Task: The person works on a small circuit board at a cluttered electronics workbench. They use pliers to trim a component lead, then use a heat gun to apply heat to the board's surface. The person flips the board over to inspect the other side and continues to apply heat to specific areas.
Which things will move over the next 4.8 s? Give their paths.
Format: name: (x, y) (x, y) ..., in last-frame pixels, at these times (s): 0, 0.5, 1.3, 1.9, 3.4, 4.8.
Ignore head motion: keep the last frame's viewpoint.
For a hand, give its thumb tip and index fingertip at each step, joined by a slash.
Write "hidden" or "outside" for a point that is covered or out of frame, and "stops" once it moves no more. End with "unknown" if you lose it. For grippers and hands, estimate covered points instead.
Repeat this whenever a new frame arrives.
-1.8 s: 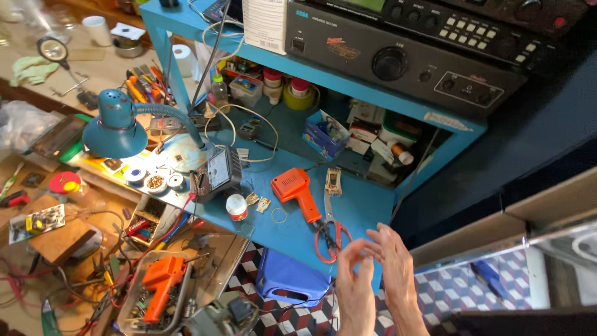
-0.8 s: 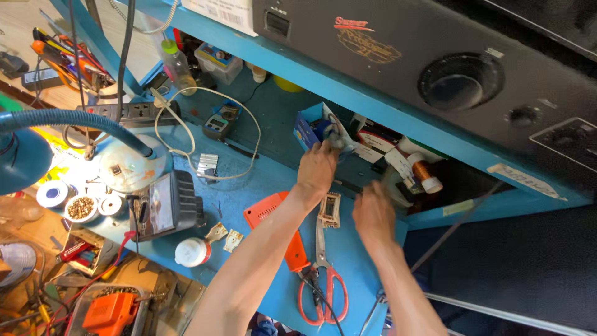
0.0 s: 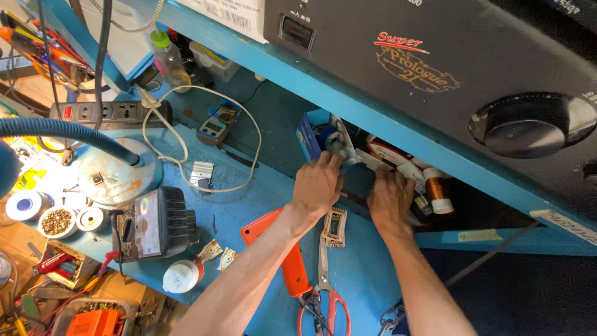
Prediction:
small black electronic component: hidden (359, 188) (343, 189) (326, 185) outside outside
left hand: (339, 178)/(339, 164) (353, 202)/(362, 176) (353, 192)/(349, 182) (338, 187)/(332, 178) outside outside
right hand: (375, 191)/(379, 174) (368, 193)/(365, 183) (400, 175)/(414, 167) (377, 181)/(380, 175) outside outside

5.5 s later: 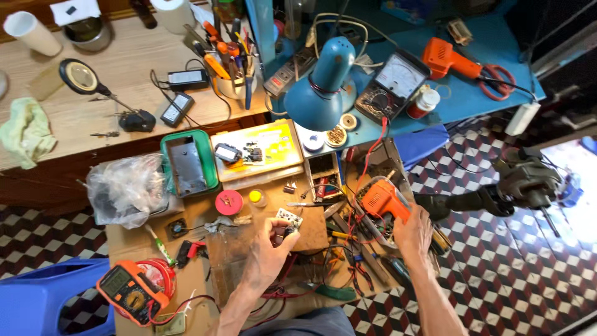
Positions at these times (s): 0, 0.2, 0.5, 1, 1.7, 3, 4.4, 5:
small black electronic component: (280, 231) (291, 222) (285, 199) (286, 191) (289, 192) (297, 187) (288, 186) (289, 187)
orange soldering gun: (383, 200) (385, 200) (390, 199) (385, 204) (375, 173) (392, 178) (362, 207) (362, 206)
small circuit board with yellow transformer: (287, 224) (293, 237) (283, 236) stops
left hand: (295, 234)/(288, 225) (296, 227)/(292, 217) (291, 204)/(287, 194) (290, 194)/(286, 188) (293, 196)/(288, 188) (300, 191)/(296, 184) (290, 189)/(290, 183) (291, 191)/(290, 182)
right hand: (397, 217)/(409, 204) (395, 215)/(405, 199) (399, 213)/(408, 190) (360, 215)/(358, 204) (348, 176)/(357, 167) (362, 178)/(362, 177) (330, 214)/(330, 212) (330, 213)/(330, 211)

